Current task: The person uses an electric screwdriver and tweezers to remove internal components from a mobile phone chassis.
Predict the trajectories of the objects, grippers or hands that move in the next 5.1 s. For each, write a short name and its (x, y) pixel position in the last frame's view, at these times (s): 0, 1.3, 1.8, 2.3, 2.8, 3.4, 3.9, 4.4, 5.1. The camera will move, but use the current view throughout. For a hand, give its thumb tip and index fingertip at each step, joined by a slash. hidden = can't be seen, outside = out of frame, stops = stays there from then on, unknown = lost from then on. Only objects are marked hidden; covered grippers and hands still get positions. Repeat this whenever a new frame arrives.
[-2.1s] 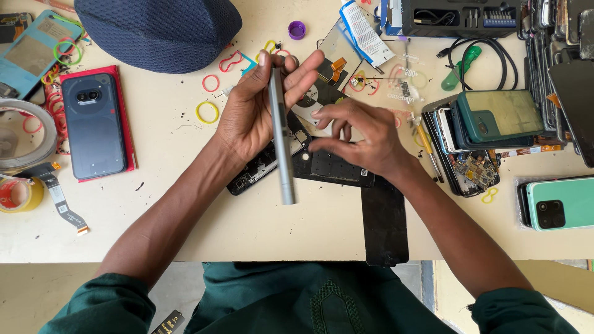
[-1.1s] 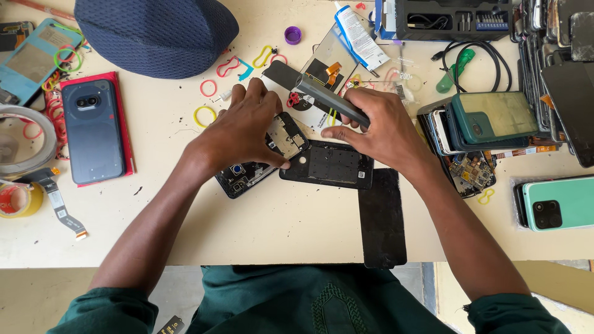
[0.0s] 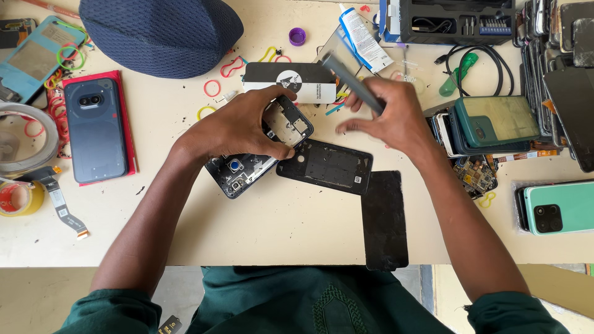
grey electric screwdriver: (355, 85) (353, 66) (374, 62) (379, 63) (416, 89) (408, 110) (403, 113) stops
opened phone chassis: (259, 148) (280, 151) (275, 139) (274, 135) (277, 143) (284, 150) stops
left hand: (288, 161)/(292, 101) (306, 117)/(323, 97) (276, 74)/(315, 89) (275, 71)/(320, 90) (284, 79)/(322, 105) (293, 88)/(322, 105) (295, 90)/(323, 103) stops
right hand: (338, 131)/(349, 105) (352, 94)/(348, 67) (382, 84)/(362, 62) (381, 84)/(365, 56) (375, 96)/(396, 79) (358, 111)/(384, 98) (354, 111)/(382, 100) (351, 116)/(378, 105) (354, 115)/(377, 104)

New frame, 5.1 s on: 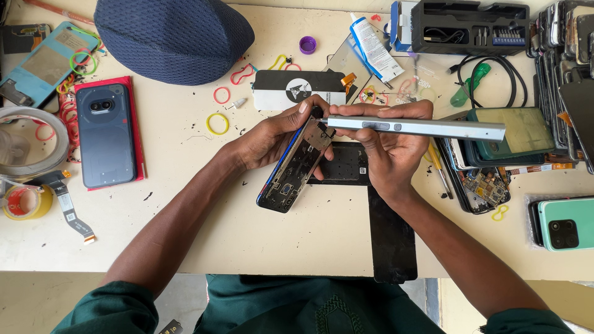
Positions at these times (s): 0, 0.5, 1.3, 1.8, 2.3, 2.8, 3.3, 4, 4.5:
grey electric screwdriver: (413, 127) (413, 131) (412, 138) (416, 135) (417, 137) (417, 137) (417, 141) (418, 141) (430, 125)
right hand: (364, 124)/(387, 114) (382, 119)/(387, 115) (377, 123)/(386, 118) (383, 121)/(390, 117) (386, 123)/(392, 119) (386, 123)/(391, 119) (383, 126)/(389, 121) (385, 127)/(391, 120) (395, 123)/(392, 120)

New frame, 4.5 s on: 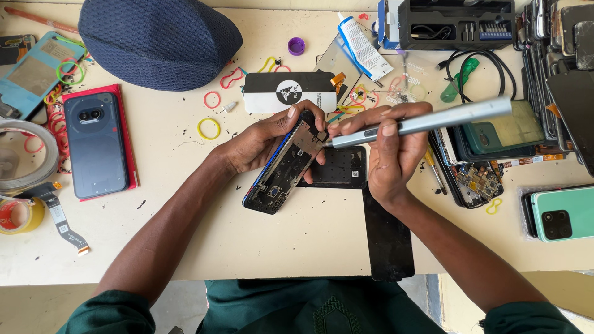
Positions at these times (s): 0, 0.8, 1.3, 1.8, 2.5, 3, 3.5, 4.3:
grey electric screwdriver: (418, 124) (326, 157) (314, 165) (366, 145) (340, 166) (342, 148) (359, 118) (372, 156)
opened phone chassis: (285, 162) (286, 167) (287, 168) (269, 153) (258, 138) (256, 130) (262, 134) (281, 173)
black phone back cover: (320, 167) (320, 167) (320, 167) (320, 167) (316, 177) (315, 173) (330, 152) (330, 152)
left hand: (292, 105)/(321, 124) (299, 110)/(324, 125) (300, 115)/(330, 123) (289, 91)/(317, 123) (265, 75)/(297, 97) (254, 69)/(292, 84) (260, 68)/(307, 81) (306, 118)/(335, 156)
right hand: (383, 123)/(380, 120) (310, 136)/(312, 123) (309, 136)/(317, 122) (345, 135)/(338, 134) (347, 159)/(327, 160) (335, 165)/(339, 146) (348, 108)/(349, 101) (330, 153)/(326, 120)

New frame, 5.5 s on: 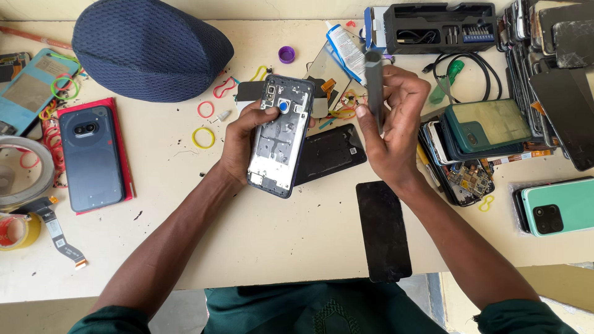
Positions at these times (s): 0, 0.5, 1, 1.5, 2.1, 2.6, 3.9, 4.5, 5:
grey electric screwdriver: (375, 93) (358, 80) (374, 70) (401, 74) (421, 109) (414, 117) (411, 125) stops
opened phone chassis: (280, 136) (276, 127) (278, 145) (277, 149) (279, 152) stops
left hand: (275, 111)/(297, 103) (254, 86)/(290, 62) (257, 86)/(306, 91) (260, 86)/(307, 99) (270, 95)/(311, 107) (273, 96)/(312, 111) (283, 101)/(317, 113) stops
right hand: (356, 108)/(385, 86) (350, 105)/(361, 73) (382, 92)/(361, 62) (394, 90)/(398, 61) (385, 117)/(416, 93) (372, 122)/(404, 102) (372, 126)/(399, 114) stops

